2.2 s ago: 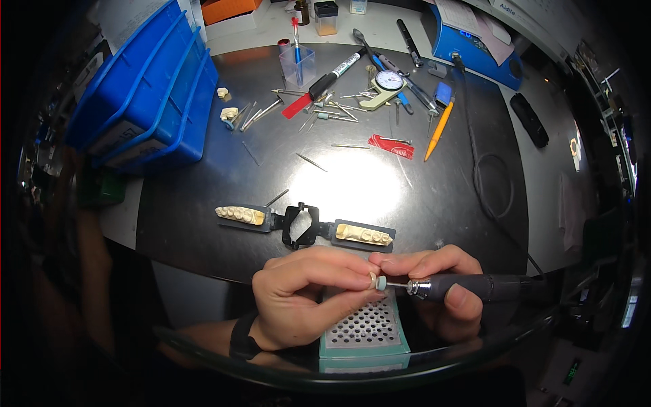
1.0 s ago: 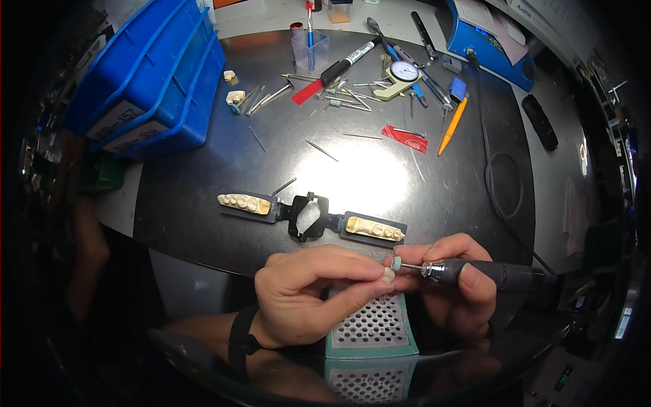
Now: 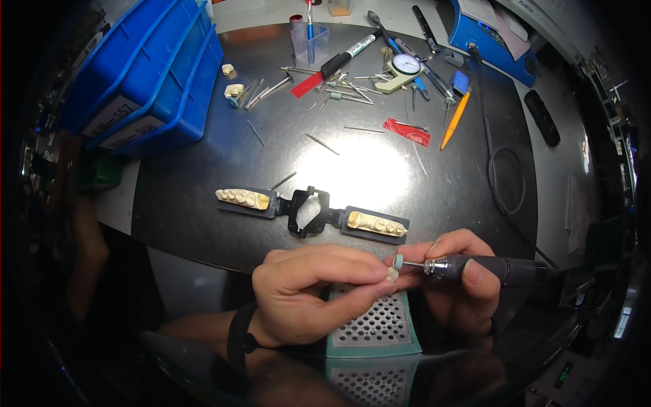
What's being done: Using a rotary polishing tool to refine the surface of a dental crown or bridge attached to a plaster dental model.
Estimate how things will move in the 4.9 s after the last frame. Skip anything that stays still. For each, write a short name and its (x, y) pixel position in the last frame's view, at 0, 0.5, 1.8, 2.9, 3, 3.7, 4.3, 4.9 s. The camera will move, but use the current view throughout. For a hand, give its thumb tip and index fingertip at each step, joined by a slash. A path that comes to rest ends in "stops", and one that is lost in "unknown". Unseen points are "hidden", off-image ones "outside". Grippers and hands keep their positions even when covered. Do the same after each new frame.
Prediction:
dark rotary handpiece with green polishing wheel: (478, 271) (479, 273) (476, 277) (474, 278) (474, 278) (475, 278) (475, 281) (477, 285)
right hand: (473, 267)/(427, 250) (469, 269)/(427, 255) (470, 278)/(428, 257) (465, 280)/(427, 257) (464, 282)/(425, 258) (462, 282)/(428, 262) (464, 287)/(422, 263) (465, 288)/(426, 264)

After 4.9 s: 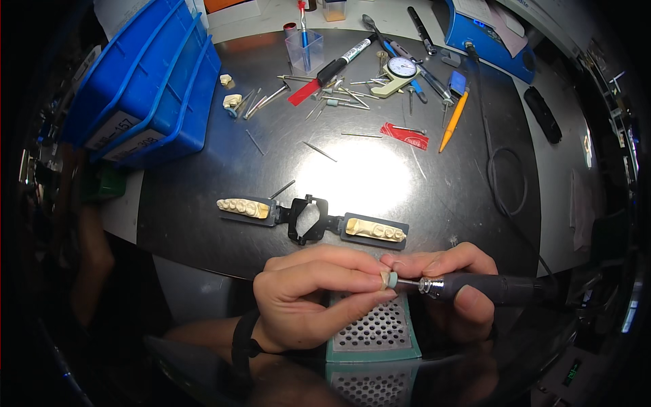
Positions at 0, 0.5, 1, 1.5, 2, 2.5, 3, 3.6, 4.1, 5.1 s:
small ivory dental crown: (386, 279) (386, 280) (386, 277) (383, 276) (382, 275) (385, 275) (386, 279) (392, 265) (390, 268) (386, 275)
dark rotary handpiece with green polishing wheel: (477, 288) (475, 282) (478, 279) (478, 286) (480, 283) (479, 270) (476, 274) (476, 264) (478, 267) (477, 280)
left hand: (383, 295)/(376, 282) (385, 296)/(381, 279) (384, 294)/(379, 279) (384, 294)/(378, 279) (380, 289)/(375, 269) (378, 289)/(375, 264) (379, 293)/(378, 269) (393, 287)/(397, 266) (377, 277)/(377, 258) (383, 289)/(379, 263)
right hand: (465, 291)/(425, 267) (462, 287)/(427, 265) (464, 285)/(427, 264) (464, 293)/(423, 269) (468, 288)/(430, 267) (471, 268)/(430, 251) (466, 274)/(426, 255) (498, 268)/(456, 246) (468, 268)/(425, 221) (459, 278)/(430, 259)

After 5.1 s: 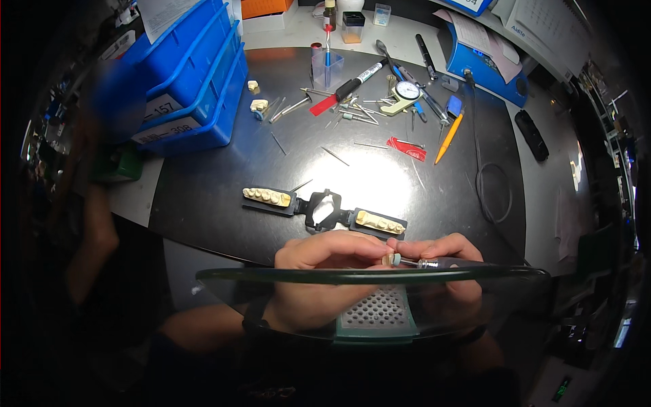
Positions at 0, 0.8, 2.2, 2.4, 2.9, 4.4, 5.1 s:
dark rotary handpiece with green polishing wheel: (464, 268) (465, 270) (482, 259) (471, 269) (471, 276) (465, 272) (467, 267)
left hand: (384, 274)/(382, 250) (387, 277)/(384, 253) (405, 275)/(414, 249) (393, 277)/(399, 255) (386, 280)/(384, 254) (386, 280)/(384, 259) (383, 274)/(384, 252)
right hand: (449, 265)/(424, 250) (449, 266)/(421, 255) (472, 252)/(429, 234) (464, 264)/(436, 243) (449, 264)/(428, 250) (449, 269)/(423, 254) (452, 266)/(425, 249)

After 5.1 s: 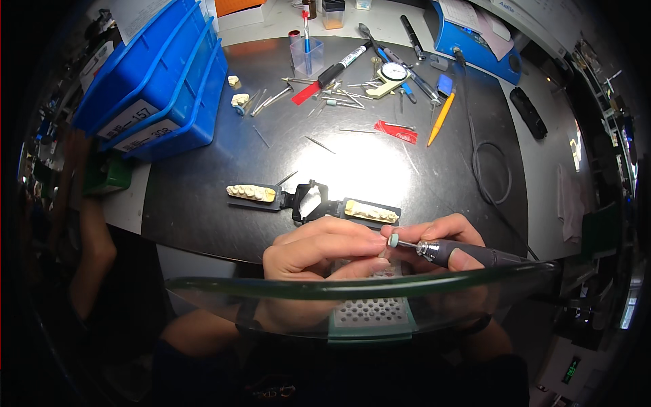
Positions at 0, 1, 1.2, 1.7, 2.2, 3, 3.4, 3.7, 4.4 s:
small ivory dental crown: (386, 253) (381, 255) (382, 255) (378, 256) (381, 254) (400, 256) (395, 246) (393, 253) (385, 257)
left hand: (378, 267)/(377, 244) (379, 271)/(373, 244) (379, 271)/(371, 243) (378, 271)/(373, 244) (377, 265)/(376, 248) (397, 271)/(401, 245) (389, 266)/(396, 241) (388, 270)/(395, 248) (381, 272)/(378, 248)

